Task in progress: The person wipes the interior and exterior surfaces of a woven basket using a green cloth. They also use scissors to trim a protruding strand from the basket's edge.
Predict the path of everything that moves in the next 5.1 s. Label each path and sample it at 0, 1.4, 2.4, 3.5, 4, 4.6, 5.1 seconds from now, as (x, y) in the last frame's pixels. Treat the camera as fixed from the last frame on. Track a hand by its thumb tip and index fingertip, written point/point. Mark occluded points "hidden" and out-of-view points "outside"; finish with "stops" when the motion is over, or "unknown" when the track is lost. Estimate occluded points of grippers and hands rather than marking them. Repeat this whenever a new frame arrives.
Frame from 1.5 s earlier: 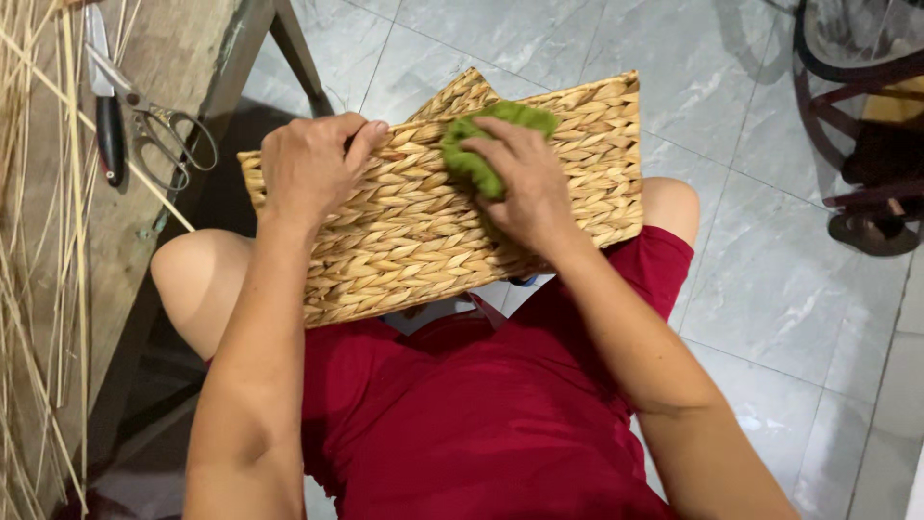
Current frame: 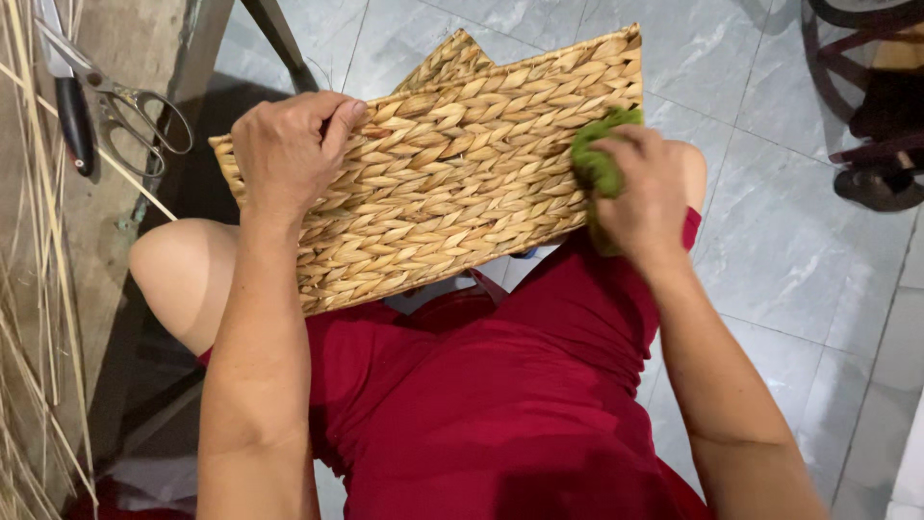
woven basket: (440, 173) (446, 182) (447, 195) (464, 186) (466, 171) (408, 126) (397, 121)
green cloth: (602, 156) (533, 176) (450, 159) (335, 284) (438, 257) (390, 142) (386, 115)
left hand: (360, 102)/(350, 107) (354, 102)/(347, 103) (310, 127)/(302, 159) (322, 118)/(299, 157) (309, 108)/(306, 123) (191, 145)/(176, 123) (306, 212)/(188, 171)
right hand: (601, 188)/(591, 147) (531, 209)/(524, 164) (461, 193)/(434, 155) (368, 329)/(321, 306) (457, 301)/(421, 265) (398, 187)/(373, 146) (399, 152)/(378, 107)

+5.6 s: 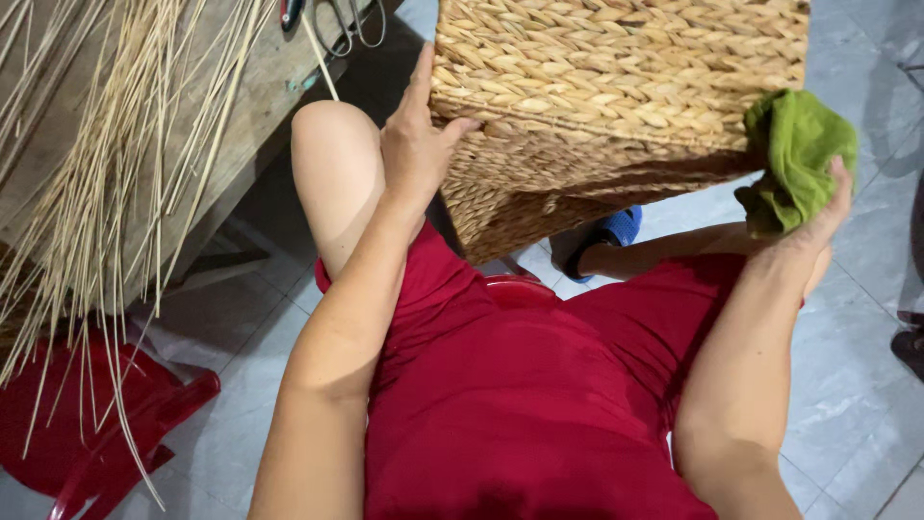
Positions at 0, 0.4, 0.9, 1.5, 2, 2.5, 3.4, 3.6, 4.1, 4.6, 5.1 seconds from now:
woven basket: (614, 108) (619, 124) (604, 121) (609, 121) (613, 119) (604, 129) (598, 124) (607, 128) (602, 135) (601, 129) (601, 147)
green cloth: (797, 159) (842, 143) (804, 117) (804, 118) (655, 95) (618, 115) (678, 140) (557, 116) (568, 141) (741, 199) (757, 199)
left hand: (476, 125)/(426, 42) (491, 68)/outside (478, 74)/(463, 17) (512, 71)/(503, 59) (476, 11)/outside (474, 11)/outside (464, 4)/outside (468, 4)/outside (470, 7)/outside (466, 21)/(458, 25) (458, 16)/(446, 37)
right hand: (846, 164)/(808, 148) (880, 137)/(853, 109) (834, 113)/(816, 90) (837, 120)/(821, 98) (635, 121)/(688, 72) (610, 152)/(623, 115) (655, 158)/(688, 120) (542, 153)/(557, 110) (565, 177)/(569, 134) (734, 197)/(773, 172) (767, 190)/(780, 172)

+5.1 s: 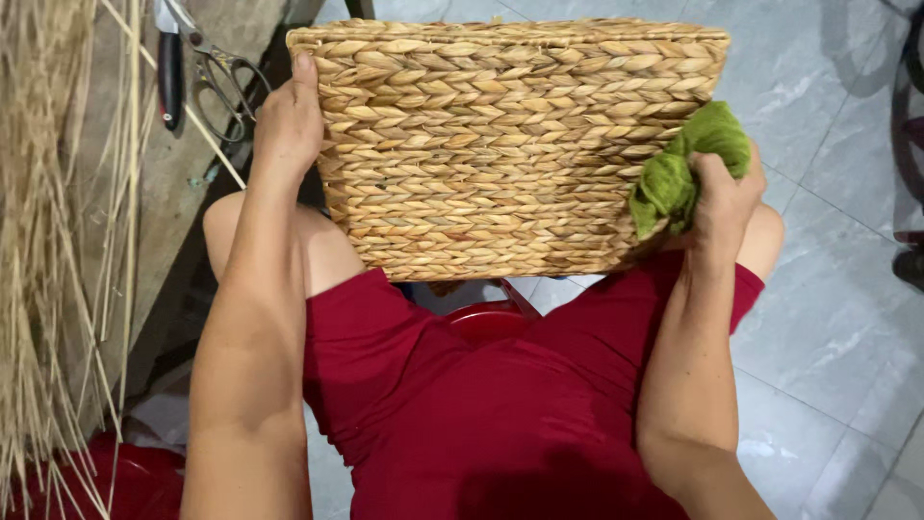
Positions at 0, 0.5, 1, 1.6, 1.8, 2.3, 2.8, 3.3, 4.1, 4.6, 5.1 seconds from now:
woven basket: (505, 152) (493, 144) (513, 146) (519, 143) (520, 148) (521, 149) (525, 158) (524, 154) (502, 154) (497, 155) (496, 144)
green cloth: (689, 166) (543, 126) (534, 137) (389, 157) (488, 159) (376, 212) (406, 230) (488, 249) (640, 198) (600, 235) (599, 142)
left hand: (303, 55)/(312, 71) (333, 67)/(295, 26) (319, 75)/(327, 70) (319, 71)/(330, 73) (322, 70)/(332, 68) (320, 74)/(332, 72) (328, 76)/(337, 79) (336, 84)/(324, 73) (347, 100)/(313, 41) (345, 104)/(308, 37) (347, 101)/(304, 31)
right hand: (697, 155)/(707, 130) (556, 180)/(549, 127) (544, 185)/(541, 129) (414, 199)/(381, 163) (496, 201)/(473, 163) (400, 251)/(371, 214) (429, 273)/(393, 233) (499, 280)/(479, 247) (622, 241)/(645, 192) (603, 269)/(604, 226) (588, 183)/(607, 133)

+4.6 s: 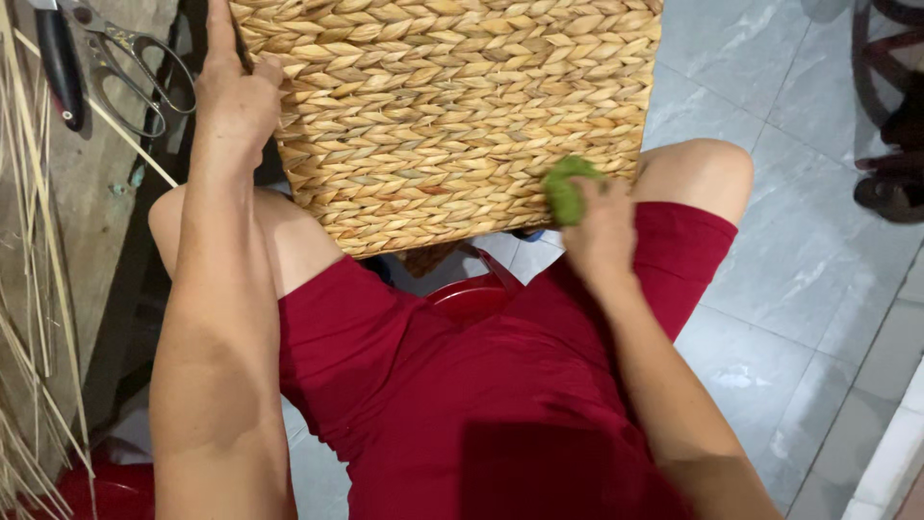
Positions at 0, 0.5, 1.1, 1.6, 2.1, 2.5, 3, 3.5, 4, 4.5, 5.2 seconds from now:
woven basket: (455, 108) (452, 96) (448, 100) (462, 86) (471, 81) (483, 69) (471, 67) (471, 67) (471, 67) (471, 67) (481, 68)
green cloth: (570, 188) (562, 85) (612, 2) outside outside outside (499, 121) (472, 121) (459, 140) stops
metal scissors: (121, 55) (121, 55) (121, 55) (121, 55) (121, 55) (121, 55) (121, 55) outside (216, 29) (391, 33) (395, 63)
left hand: (274, 61)/outside (276, 57)/outside (269, 56)/outside (268, 55)/outside (276, 60)/outside (226, 26)/outside (206, 43)/(100, 0) (190, 42)/outside (305, 122)/(235, 7) (364, 51)/(356, 20) outside
right hand: (576, 224)/(574, 178) (554, 133)/(571, 74) (587, 49)/outside (614, 44)/outside outside outside (508, 143)/(522, 72) (460, 162)/(496, 52) (402, 92)/(384, 51) (440, 64)/(418, 41) (446, 103)/(425, 42)

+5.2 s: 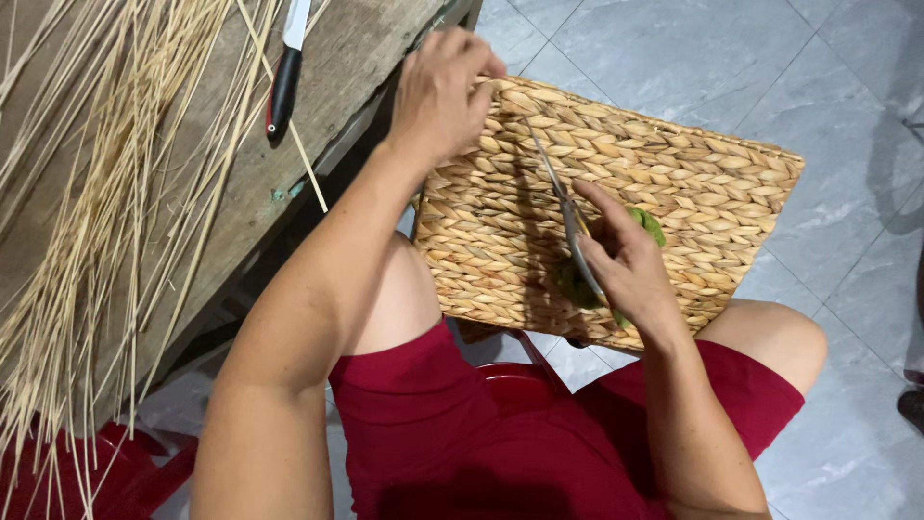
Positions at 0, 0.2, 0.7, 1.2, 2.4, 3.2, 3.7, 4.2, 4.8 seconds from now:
metal scissors: (566, 209) (553, 205) (567, 183) (572, 189) (555, 180) (557, 190) (578, 181) (578, 187) (561, 181)
left hand: (490, 92)/(494, 82) (492, 81)/(498, 68) (489, 88)/(502, 80) (491, 91)/(502, 87) (485, 74)/(489, 68) (492, 96)/(499, 84) stops
right hand: (580, 239)/(578, 186) (562, 234)/(565, 181) (583, 208)/(576, 171) (588, 216)/(581, 180) (571, 211)/(572, 167) (576, 219)/(574, 180) (598, 207)/(589, 173) (601, 213)/(591, 180) (575, 210)/(576, 169)

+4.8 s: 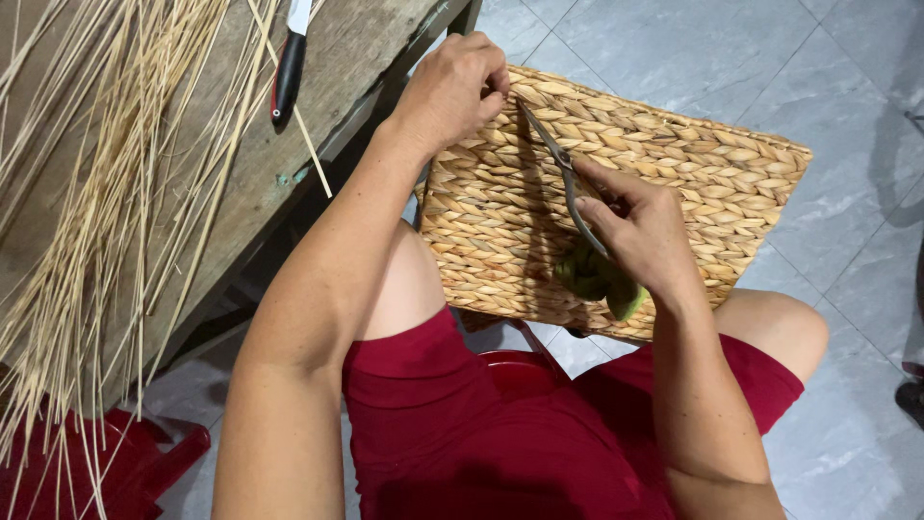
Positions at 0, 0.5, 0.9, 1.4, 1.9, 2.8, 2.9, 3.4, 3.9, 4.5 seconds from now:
green cloth: (596, 274) (596, 274) (596, 274) (596, 274) (596, 274) (596, 274) (596, 274) (602, 286) (642, 289) (630, 149)
metal scissors: (567, 173) (573, 176) (571, 169) (571, 165) (587, 175) (568, 206) (541, 208) (343, 101) (331, 104) (327, 69)
left hand: (492, 96)/(493, 90) (496, 99)/(494, 92) (496, 97)/(493, 92) (501, 103)/(496, 99) (506, 100)/(505, 67) (552, 164)/(527, 184) (566, 187)/(555, 194) (339, 57)/(317, 41) (326, 45)/(304, 11) (496, 63)/(500, 61)
right hand: (579, 204)/(580, 162) (580, 199)/(580, 157) (585, 198)/(586, 157) (583, 199)/(582, 158) (603, 201)/(599, 160) (566, 249)/(596, 195) (536, 254)/(564, 198) (579, 263)/(625, 210) (619, 264)/(638, 241) (588, 180)/(595, 146)

